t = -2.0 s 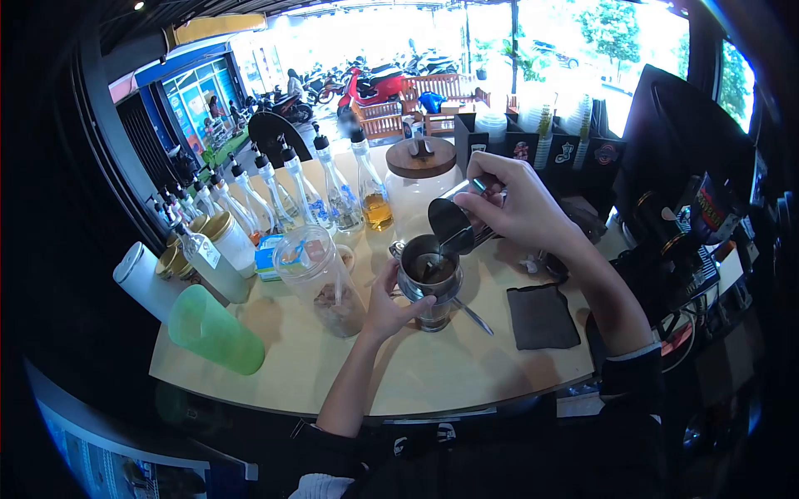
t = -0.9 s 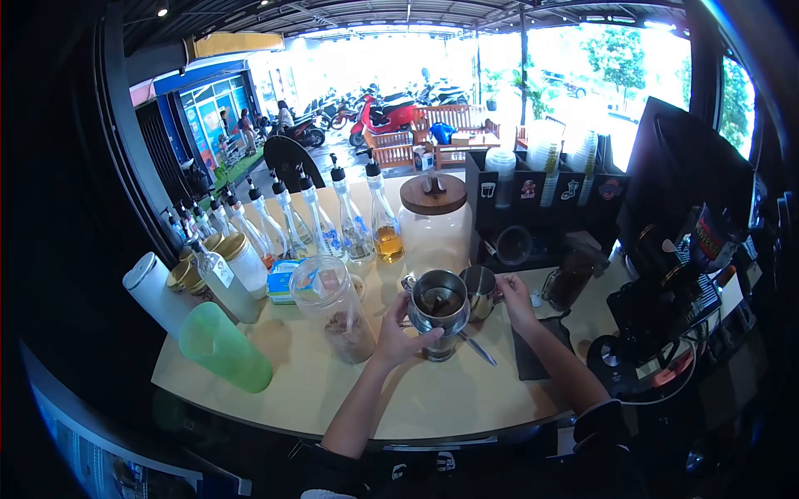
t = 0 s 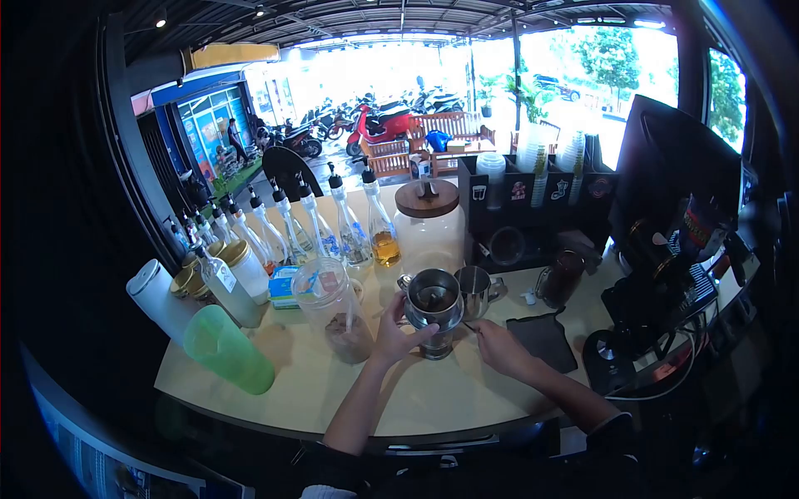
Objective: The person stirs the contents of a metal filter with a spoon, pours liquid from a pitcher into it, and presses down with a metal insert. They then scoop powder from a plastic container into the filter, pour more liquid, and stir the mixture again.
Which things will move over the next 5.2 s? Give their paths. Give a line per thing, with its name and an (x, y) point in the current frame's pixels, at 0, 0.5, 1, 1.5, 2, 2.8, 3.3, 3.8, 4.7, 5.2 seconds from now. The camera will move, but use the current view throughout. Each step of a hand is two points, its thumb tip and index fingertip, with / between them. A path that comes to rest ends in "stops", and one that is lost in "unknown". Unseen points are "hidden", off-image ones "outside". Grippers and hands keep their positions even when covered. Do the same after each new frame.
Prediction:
metal spoon: (469, 326) (505, 292) (440, 289) (440, 271) (452, 278) (467, 272) (459, 284) (453, 291) (462, 273) (463, 262)
left hand: (437, 325)/(418, 288) (437, 325)/(415, 287) (440, 326)/(418, 286) (438, 327)/(406, 278) (457, 308)/(400, 269) (449, 312)/(396, 244) (445, 316)/(400, 242) (439, 315)/(402, 241) stops
right hand: (481, 335)/(480, 328) (518, 298)/(515, 286) (459, 287)/(453, 277) (462, 269)/(463, 267) (462, 293)/(461, 283) (482, 302)/(470, 281) (482, 310)/(464, 295) (481, 312)/(461, 301) (477, 291)/(468, 285) (478, 264)/(466, 270)

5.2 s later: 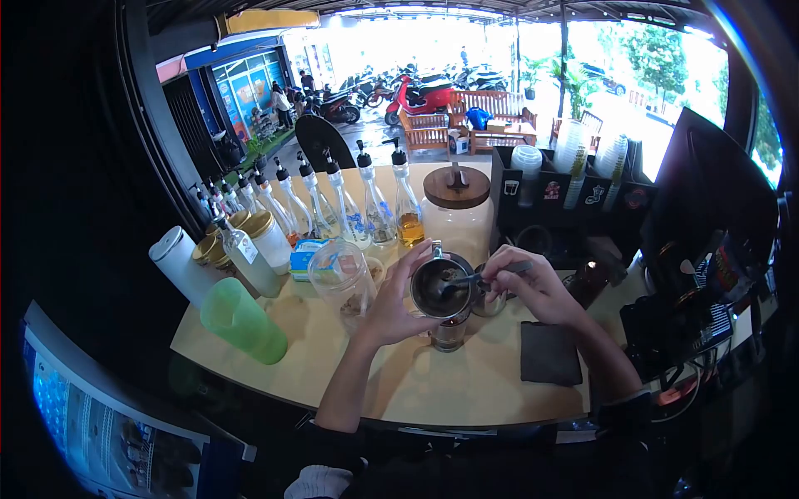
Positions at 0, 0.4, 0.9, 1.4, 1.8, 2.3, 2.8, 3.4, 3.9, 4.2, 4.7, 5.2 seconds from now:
metal spoon: (477, 278) (477, 280) (483, 273) (482, 262) (474, 266) (476, 273) (480, 278) (482, 275) (489, 279) (481, 282) (480, 273) (481, 273)
left hand: (446, 316)/(425, 237) (447, 317)/(429, 238) (452, 317)/(436, 241) stops
right hand: (496, 275)/(483, 278) (495, 268)/(484, 275) (497, 257)/(483, 265) (488, 246)/(479, 257) (480, 247)/(473, 257) (483, 257)/(477, 265) (482, 263)/(477, 265) (487, 272)/(481, 273) (491, 281)/(485, 279) (486, 290)/(481, 285) (489, 265)/(480, 271) (491, 253)/(483, 264)

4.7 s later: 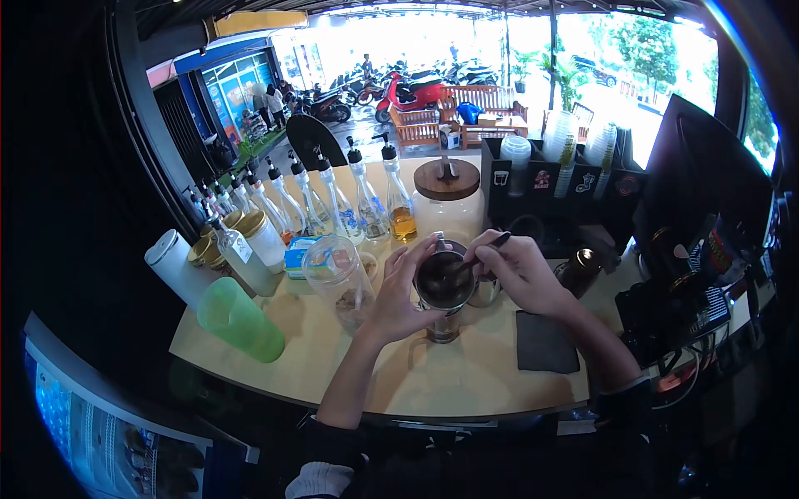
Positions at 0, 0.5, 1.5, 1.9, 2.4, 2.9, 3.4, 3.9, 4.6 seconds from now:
metal spoon: (471, 261) (471, 261) (471, 242) (466, 252) (467, 261) (466, 263) (466, 272) (468, 262) (480, 265)
left hand: (450, 307)/(429, 230) (449, 308)/(438, 236) (447, 309)/(436, 238) (450, 309)/(439, 237) (451, 311)/(434, 240) (451, 310)/(428, 239) (450, 314)/(429, 246) (451, 312)/(440, 241) (451, 315)/(438, 243)
right hand: (479, 252)/(471, 258) (481, 241)/(474, 252) (467, 228)/(464, 243) (467, 236)/(464, 253) (468, 248)/(462, 257) (471, 245)/(465, 254) (472, 258)/(470, 263) (475, 250)/(468, 257) (483, 254)/(478, 264)

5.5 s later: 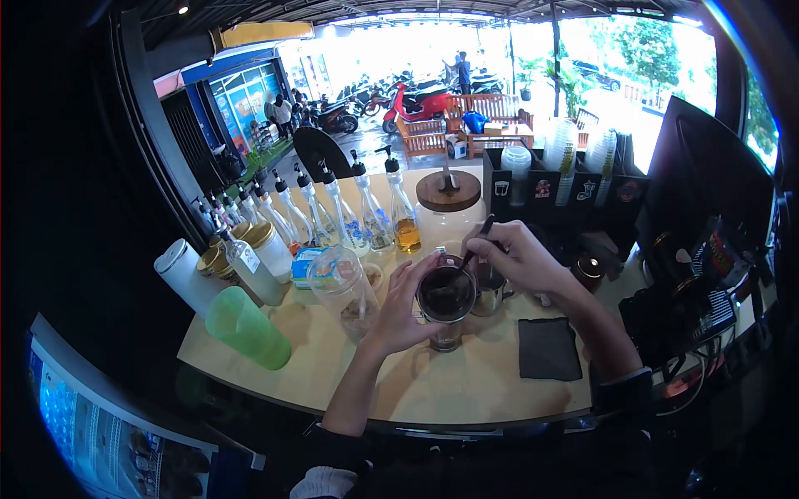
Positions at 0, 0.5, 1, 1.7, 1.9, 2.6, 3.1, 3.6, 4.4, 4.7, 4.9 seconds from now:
metal spoon: (469, 254) (471, 259) (466, 264) (469, 255) (460, 260) (461, 267) (469, 263) (472, 257) (449, 272) (421, 271) (412, 274)
left hand: (448, 320)/(435, 248) (453, 317)/(424, 246) (451, 313)/(415, 246) (449, 316)/(442, 242) (447, 317)/(442, 242) (449, 323)/(442, 246) (451, 318)/(433, 243) (456, 312)/(416, 239) (446, 280)/(442, 271) (422, 271)/(417, 266) (413, 269)/(410, 263)
right hand: (469, 245)/(464, 252) (474, 249)/(471, 250) (469, 258)/(467, 260) (469, 243)/(462, 247) (460, 251)/(454, 257) (458, 260)/(454, 263) (471, 250)/(467, 254) (486, 237)/(480, 242) (457, 274)/(458, 259) (512, 268)/(511, 261) (509, 286)/(508, 290)

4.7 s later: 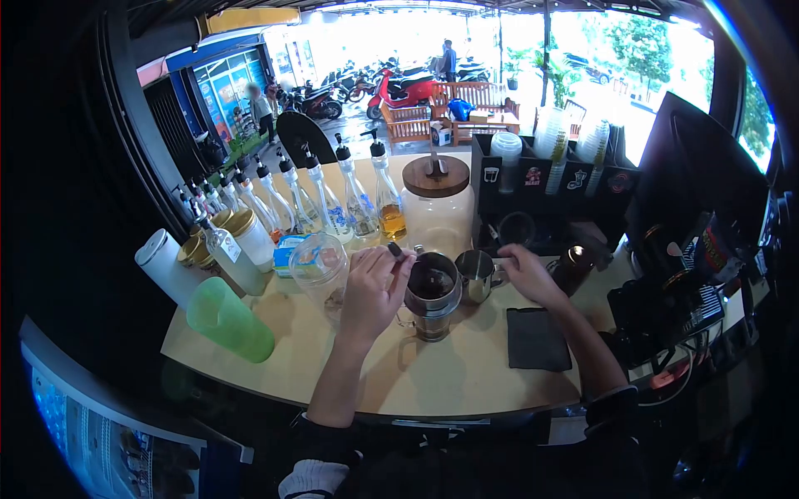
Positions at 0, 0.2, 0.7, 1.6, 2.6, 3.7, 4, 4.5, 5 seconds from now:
small stainless steel pitcher: (476, 276) (478, 278) (497, 247) (422, 227) (420, 242) (423, 244) (429, 245) (429, 252) (426, 264)
metal spoon: (409, 259) (400, 262) (389, 261) (392, 262) (394, 264) (387, 264) (386, 264) (385, 264) (399, 266)
left hand: (410, 259)/(405, 254) (400, 257)/(398, 250) (390, 254)/(386, 247) (392, 255)/(388, 248) (394, 257)/(390, 249) (386, 256)/(380, 247) (386, 257)/(380, 247) (387, 257)/(381, 248) (401, 261)/(398, 253)
right hand: (501, 257)/(500, 249) (497, 275)/(496, 278) (513, 241)/(515, 248) (463, 221)/(476, 212) (452, 231)/(464, 215) (437, 226)/(452, 212) (449, 224)/(458, 209) (452, 227)/(466, 213) (452, 239)/(464, 224)

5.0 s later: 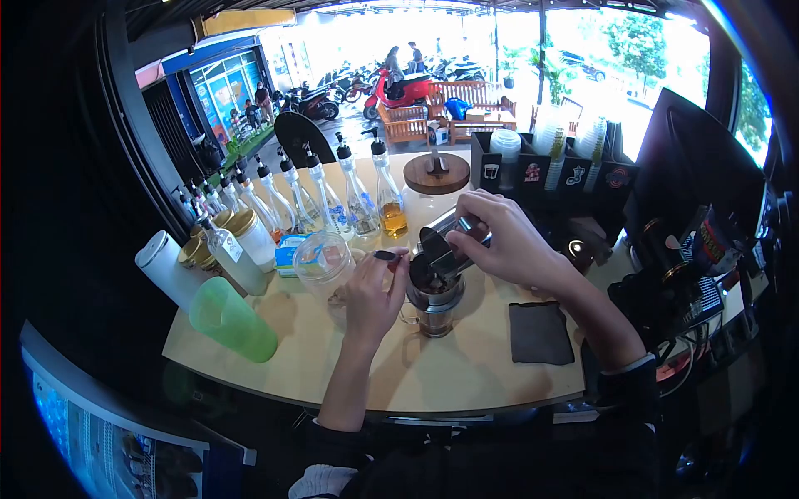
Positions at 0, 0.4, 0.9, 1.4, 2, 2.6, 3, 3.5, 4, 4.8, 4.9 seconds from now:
small stainless steel pitcher: (451, 242) (479, 237) (488, 244) (504, 247) (331, 323) (310, 362) stops
metal spoon: (403, 261) (418, 278) (423, 298) stops
green plastic jug: (232, 319) (232, 319) (232, 319) (232, 319) (232, 319) (234, 319) (234, 318) (252, 314) (250, 321) stops
left hand: (405, 256)/(402, 249) (419, 281)/(424, 267) (422, 300)/(431, 284) (402, 299)/(399, 276) (267, 356)/(252, 341) (250, 337)/(215, 313) (255, 340)/(221, 312) (258, 342)/(214, 308) (252, 344)/(212, 312) stops
right hand: (456, 233)/(467, 218) (489, 209)/(499, 212) (505, 210)/(512, 217) (527, 210)/(537, 221) (357, 282)/(374, 297) (325, 339)/(334, 347) (322, 344)/(330, 351) stops

